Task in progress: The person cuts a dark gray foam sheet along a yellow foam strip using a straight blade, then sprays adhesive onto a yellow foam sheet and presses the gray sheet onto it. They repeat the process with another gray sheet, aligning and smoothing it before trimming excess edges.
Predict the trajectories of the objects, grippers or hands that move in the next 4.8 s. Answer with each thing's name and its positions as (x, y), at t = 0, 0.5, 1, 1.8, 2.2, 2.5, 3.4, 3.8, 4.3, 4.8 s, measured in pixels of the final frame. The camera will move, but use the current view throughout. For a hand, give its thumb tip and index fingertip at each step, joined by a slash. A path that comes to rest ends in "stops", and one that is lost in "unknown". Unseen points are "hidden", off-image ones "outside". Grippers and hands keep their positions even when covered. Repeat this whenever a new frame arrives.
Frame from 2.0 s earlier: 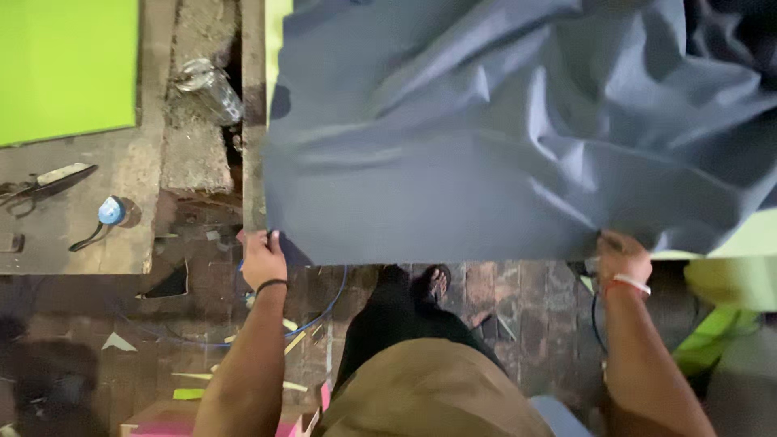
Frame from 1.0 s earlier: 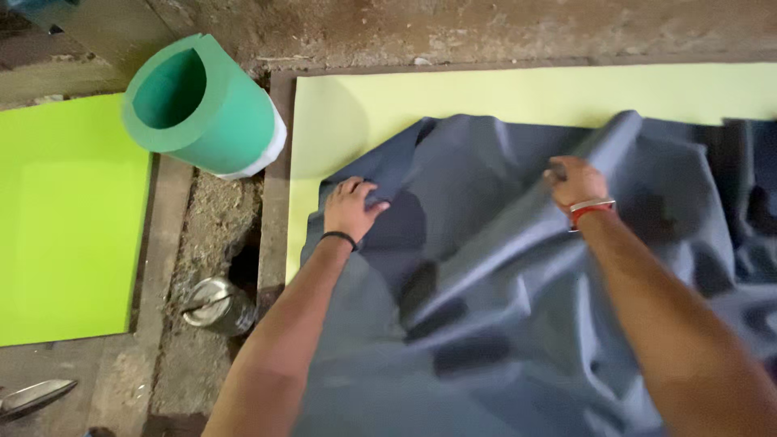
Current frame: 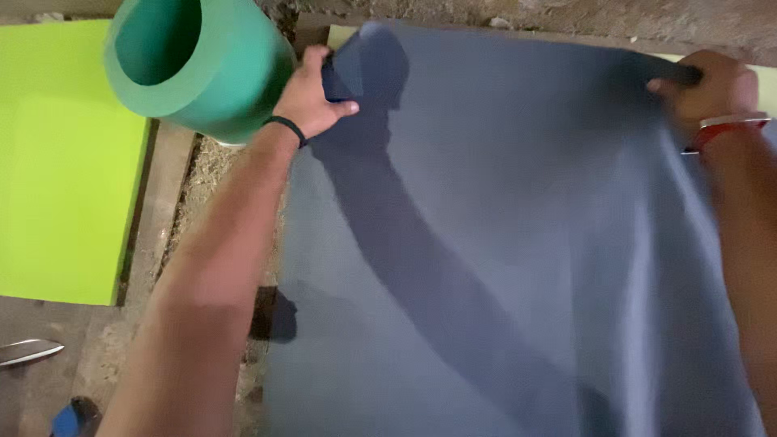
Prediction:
dark gray fabric sheet: (534, 261) (522, 249) (503, 239) (553, 312) (532, 370) (576, 394) (599, 375) (587, 347) (687, 375) (692, 400)
left hand: (358, 96)/(330, 45) (330, 73)/(322, 71) (455, 181)/(456, 131) (440, 331)/(442, 284) outside/(417, 392) outside/(388, 419) outside outside outside outside
right hand: (648, 83)/(674, 78) (627, 94)/(648, 89) (622, 84)/(641, 82) (455, 326)/(461, 283) outside/(437, 397) outside outside outside outside outside

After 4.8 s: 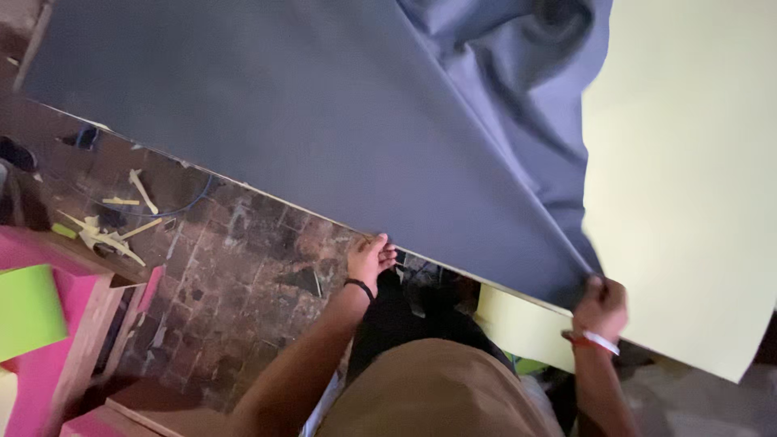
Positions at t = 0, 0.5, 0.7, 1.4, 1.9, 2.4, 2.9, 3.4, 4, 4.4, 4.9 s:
dark gray fabric sheet: (340, 103) (348, 109) (341, 96) (337, 82) (333, 85) (385, 97) (383, 99) (397, 92) (412, 87) (414, 94) (392, 94)
left hand: (385, 229)/(385, 234) (391, 235)/(389, 239) (394, 240)/(392, 247) (381, 119)/(365, 88) (416, 63)/(405, 25) (417, 61)/(400, 23) outside outside (538, 43)/outside (572, 186)/(598, 146) (497, 287)/(515, 246)
right hand: (596, 273)/(598, 279) (594, 285)/(601, 292) (587, 286)/(597, 293) (583, 96)/(618, 89) (603, 16)/(644, 20) outside outside outside/(735, 13) (624, 183)/(635, 208) (624, 243)/(622, 263) (575, 306)/(577, 327)

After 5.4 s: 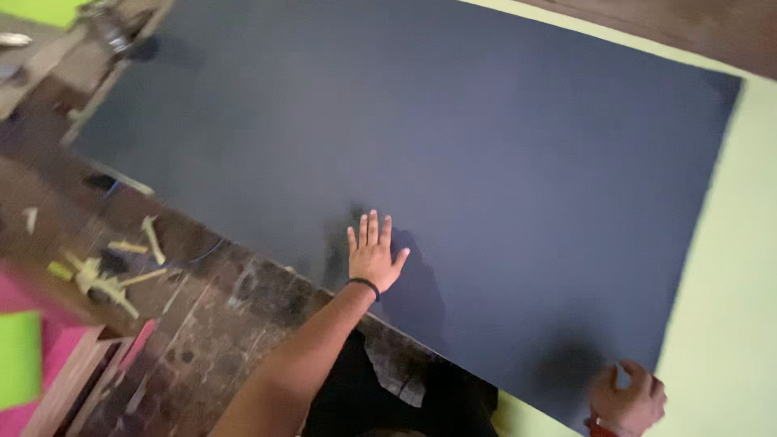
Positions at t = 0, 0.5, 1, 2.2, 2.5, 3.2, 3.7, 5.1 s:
dark gray fabric sheet: (413, 176) (382, 136) (382, 136) (382, 136) (382, 136) (382, 136) (382, 136) (417, 147)
large pale yellow foam sheet: (734, 279) (734, 279) (734, 279) (734, 279) (734, 279) (734, 279) (734, 279) (322, 181)
left hand: (409, 248)/(389, 215) (275, 200)/(261, 178) (299, 177)/(293, 154) (281, 24)/(282, 1) outside (198, 127)/(191, 104) (175, 166)/(164, 141) (186, 154)/(185, 140)
right hand: (612, 362)/(617, 364) (350, 218)/(366, 191) (309, 213)/(320, 185) (289, 26)/(308, 3) (303, 5)/outside (284, 80)/(304, 62) (230, 192)/(240, 168) (201, 143)/(220, 151)

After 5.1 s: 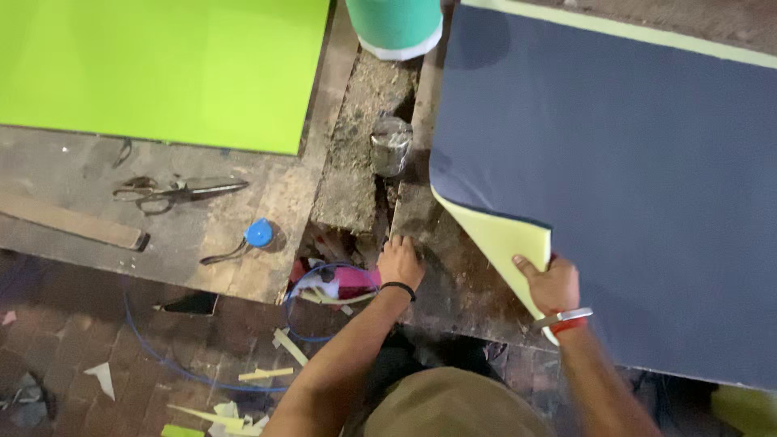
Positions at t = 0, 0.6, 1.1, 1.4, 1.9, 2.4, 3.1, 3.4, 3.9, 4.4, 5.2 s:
dark gray fabric sheet: (631, 188) (512, 218) stops
large pale yellow foam sheet: (504, 240) (633, 38) stops
long straight metal blade: hidden (384, 303) (528, 164) (561, 118) (505, 32) (504, 31) (574, 50) (616, 55) (652, 61) (731, 74) outside
left hand: (419, 261)/(407, 243) (380, 317)/(374, 305) (538, 219)/(517, 209) (496, 126)/(480, 98) (474, 52)/(449, 24) (473, 52)/(448, 24) (618, 102)/(594, 69) (623, 100)/(598, 69) (605, 101)/(589, 68) (775, 137)/(757, 99) outside
right hand: (518, 256)/(528, 258) (460, 309)/(451, 291) (563, 219)/(559, 204) (600, 149)/(598, 152) (553, 38)/(553, 34) (552, 36)/(549, 37) (638, 55)/(633, 55) (673, 59)/(665, 60) (720, 67)/(715, 69) outside outside

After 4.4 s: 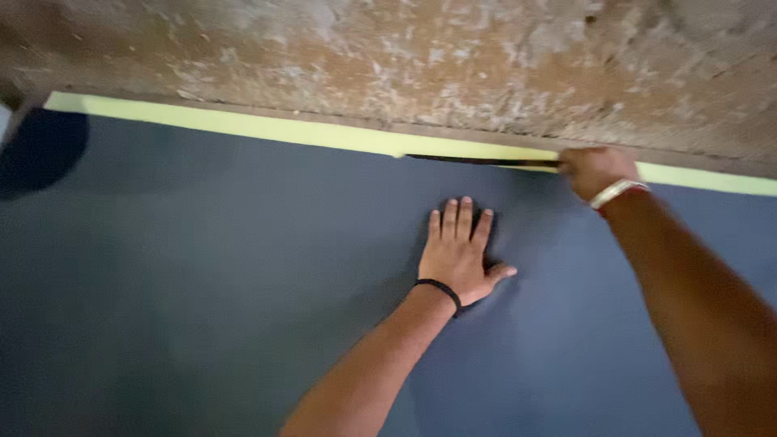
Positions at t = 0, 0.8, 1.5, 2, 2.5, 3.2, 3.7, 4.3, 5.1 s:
long straight metal blade: (495, 161) (633, 187) outside outside outside outside outside outside outside
left hand: (508, 266)/(482, 207) (585, 259)/(562, 207) outside outside outside outside outside outside outside
right hand: (563, 167)/(559, 162) (734, 204)/(719, 184) outside outside outside outside outside outside outside

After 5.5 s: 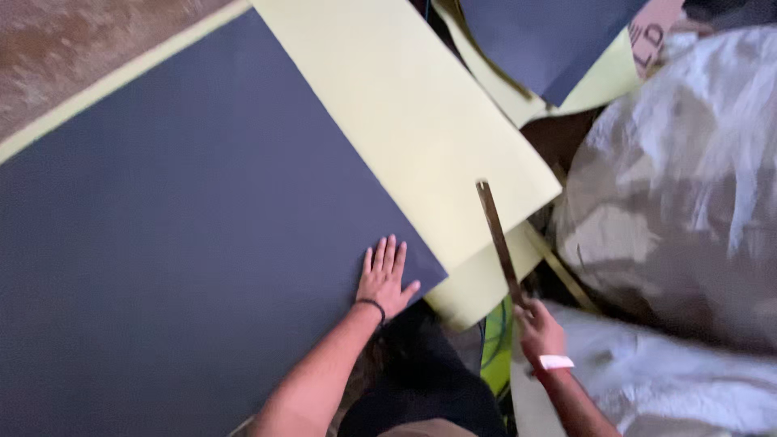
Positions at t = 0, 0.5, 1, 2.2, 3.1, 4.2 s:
long straight metal blade: (501, 249) (497, 157) (699, 334) (581, 224) (190, 89) outside
wide pale yellow foam offcut: (407, 121) (407, 111) (638, 203) (534, 239) stops
narrow pale yellow foam strip: (121, 75) (121, 75) (121, 75) (121, 75) outside (690, 200)
left hand: (416, 284)/(399, 241) (409, 289)/(393, 238) (399, 295)/(390, 238) (317, 246)/(264, 212) (320, 221)/(258, 197) (328, 242)/(306, 200)
right hand: (514, 309)/(521, 301) (505, 198)/(506, 203) (625, 323)/(626, 330) (593, 252)/(607, 252) (219, 64)/(213, 48) (740, 427)/outside

